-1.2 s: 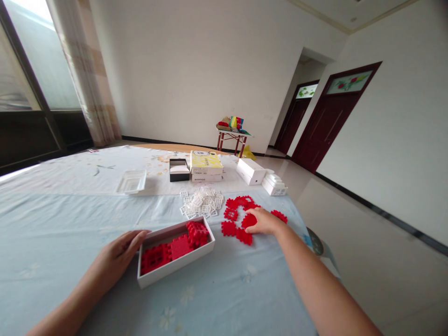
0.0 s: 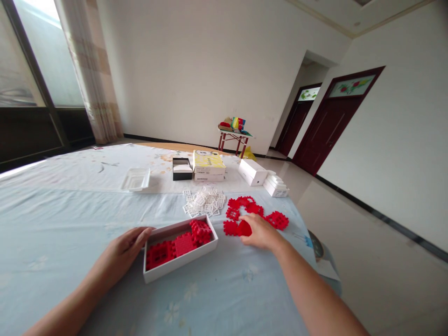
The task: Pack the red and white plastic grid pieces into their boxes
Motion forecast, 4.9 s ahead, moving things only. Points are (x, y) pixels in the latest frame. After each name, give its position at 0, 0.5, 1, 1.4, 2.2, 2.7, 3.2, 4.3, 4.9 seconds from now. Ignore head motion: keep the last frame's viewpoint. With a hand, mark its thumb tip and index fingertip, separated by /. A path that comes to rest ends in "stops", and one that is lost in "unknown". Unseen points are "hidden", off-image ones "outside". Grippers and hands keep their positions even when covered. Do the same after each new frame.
first stack of red grid pieces: (244, 229) (249, 222) (166, 242) (162, 247) (160, 252) stops
second stack of red grid pieces: (230, 228) (230, 228) (230, 228) (230, 228) (230, 228) (233, 210) (232, 213) (193, 228) (188, 239)
left hand: (152, 232)/(154, 233) (152, 231)/(156, 235) (150, 231)/(155, 239) (150, 230)/(157, 239) (162, 242)/(164, 239) (160, 237)/(164, 235) (155, 233)/(159, 234) (160, 240)/(165, 241) (160, 240)/(166, 239)
right hand: (244, 236)/(239, 217) (247, 229)/(243, 214) (166, 263)/(147, 235) (169, 259)/(158, 231) (225, 220)/(230, 212) (236, 219)/(233, 203) (233, 221)/(230, 208) (196, 249)/(185, 218) (191, 248)/(173, 237)

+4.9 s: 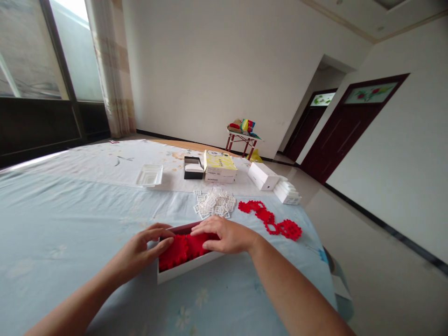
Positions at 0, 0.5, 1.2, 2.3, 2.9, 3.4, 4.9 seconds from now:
third stack of red grid pieces: (249, 206) (248, 206) (244, 209) (184, 228) (175, 232) (172, 236) hidden
fourth stack of red grid pieces: (265, 217) (265, 217) (265, 217) (265, 217) (265, 217) (265, 217) (261, 203)
left hand: (174, 240)/(178, 238) (163, 226)/(169, 227) (161, 225)/(167, 229) (162, 224)/(172, 229) (164, 227)/(173, 232) (171, 238)/(175, 231) (165, 227)/(171, 227)
right hand: (205, 251)/(188, 238) (250, 202)/(247, 197) (243, 214)/(242, 203) (184, 236)/(175, 225) (175, 238)/(168, 229) (181, 232)/(175, 232) (258, 210)/(256, 199)

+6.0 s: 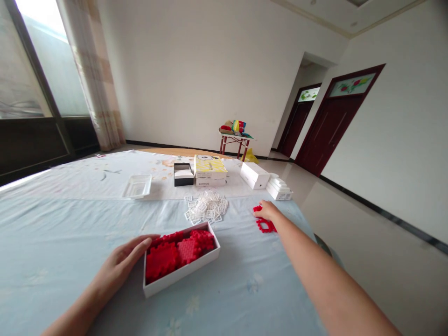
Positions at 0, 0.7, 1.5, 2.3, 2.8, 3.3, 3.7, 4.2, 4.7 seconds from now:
fourth stack of red grid pieces: (258, 209) (203, 225) (201, 234) (203, 235) (203, 235) (203, 235) (203, 235) hidden hidden
red grid pieces with window tile: (280, 227) (280, 227) (280, 227) (281, 223) (269, 226) (270, 225) (266, 220) (183, 244) (169, 245)
right hand: (254, 216)/(254, 206) (208, 238)/(198, 211) (207, 241)/(196, 231) (281, 235)/(276, 218) (271, 237)/(264, 209) (269, 235)/(262, 217) (265, 228)/(260, 212) (189, 262)/(173, 226) (179, 261)/(163, 227)

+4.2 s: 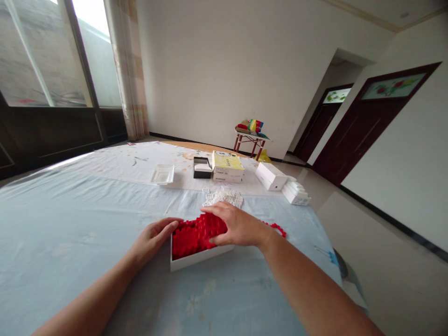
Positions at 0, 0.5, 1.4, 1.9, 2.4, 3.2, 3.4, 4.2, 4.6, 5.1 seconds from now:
red grid pieces with window tile: (212, 227) (198, 226) (210, 217) (226, 229) (237, 212) (247, 208) (248, 208) (241, 225) (237, 228) (240, 207)
solid red square tile: hidden hidden (190, 231) (184, 231) (188, 211) (201, 211) (202, 214) (201, 222) (200, 221) (201, 204)
left hand: (180, 223)/(186, 224) (179, 222)/(186, 220) (179, 225)/(187, 221) (194, 241)/(196, 222) (185, 222)/(182, 207) (203, 213)/(206, 212) (201, 216)/(206, 215) (206, 220)/(210, 221) (204, 222)/(208, 223) (201, 209)/(202, 204)
right hand: (211, 245)/(199, 211) (203, 243)/(191, 211) (213, 231)/(206, 201) (232, 252)/(223, 222) (236, 227)/(229, 205) (239, 224)/(233, 202) (239, 224)/(233, 201) (238, 239)/(229, 228) (234, 235)/(226, 233) (237, 215)/(229, 211)

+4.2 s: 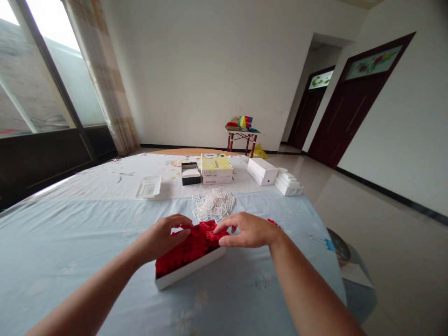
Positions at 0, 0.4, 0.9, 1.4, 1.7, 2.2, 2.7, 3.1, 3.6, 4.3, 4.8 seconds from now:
red grid pieces with window tile: (216, 234) (212, 238) (207, 218) (202, 229) (203, 228) (186, 230) (186, 231) (190, 237) hidden hidden hidden
solid red square tile: (186, 233) (184, 233) (182, 216) (171, 216) (171, 215) (174, 216) (168, 214) (171, 217) (179, 223) (187, 217) (194, 236)
left hand: (190, 230)/(196, 231) (188, 233)/(194, 233) (181, 221)/(184, 215) (171, 223)/(173, 217) (171, 224)/(174, 218) (174, 224)/(177, 218) (168, 222)/(172, 215) (170, 224)/(176, 217) (177, 223)/(180, 222) (171, 218)/(175, 212) (181, 230)/(186, 228)
right hand: (222, 246)/(214, 236) (218, 243)/(211, 241) (217, 222)/(210, 218) (208, 233)/(201, 228) (204, 236)/(197, 230) (195, 236)/(186, 230) (187, 228)/(184, 227) (188, 234)/(188, 235) (186, 238)/(183, 240) (191, 220)/(187, 215) (204, 251)/(190, 251)

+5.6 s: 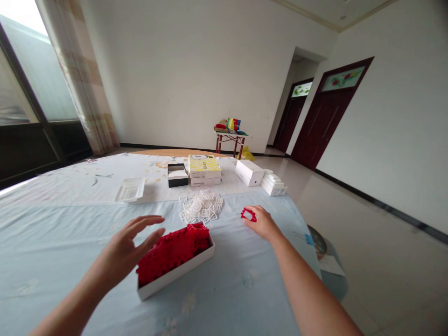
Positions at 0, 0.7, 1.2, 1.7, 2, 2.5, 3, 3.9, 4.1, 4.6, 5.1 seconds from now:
pair of red open-frame pieces: (249, 216) (241, 218) (168, 234) (163, 244) (170, 234) (188, 225) (199, 232) (190, 227) (185, 227) (169, 230) (163, 222)
left hand: (162, 234)/(164, 222) (141, 224)/(143, 224) (141, 226)/(146, 229) (144, 228)/(150, 233) (145, 227)/(150, 232) (170, 262)/(174, 238) (167, 255)/(172, 239) (166, 254)/(172, 239) (166, 255)/(172, 240) (158, 264)/(165, 246) (157, 268)/(168, 245)
right hand: (245, 220)/(245, 209) (240, 225)/(241, 206) (171, 257)/(163, 224) (165, 272)/(156, 237) (173, 256)/(169, 228) (190, 240)/(186, 216) (204, 244)/(195, 228) (195, 234)/(190, 225) (188, 233)/(184, 223) (173, 235)/(171, 234) (169, 218)/(170, 221)

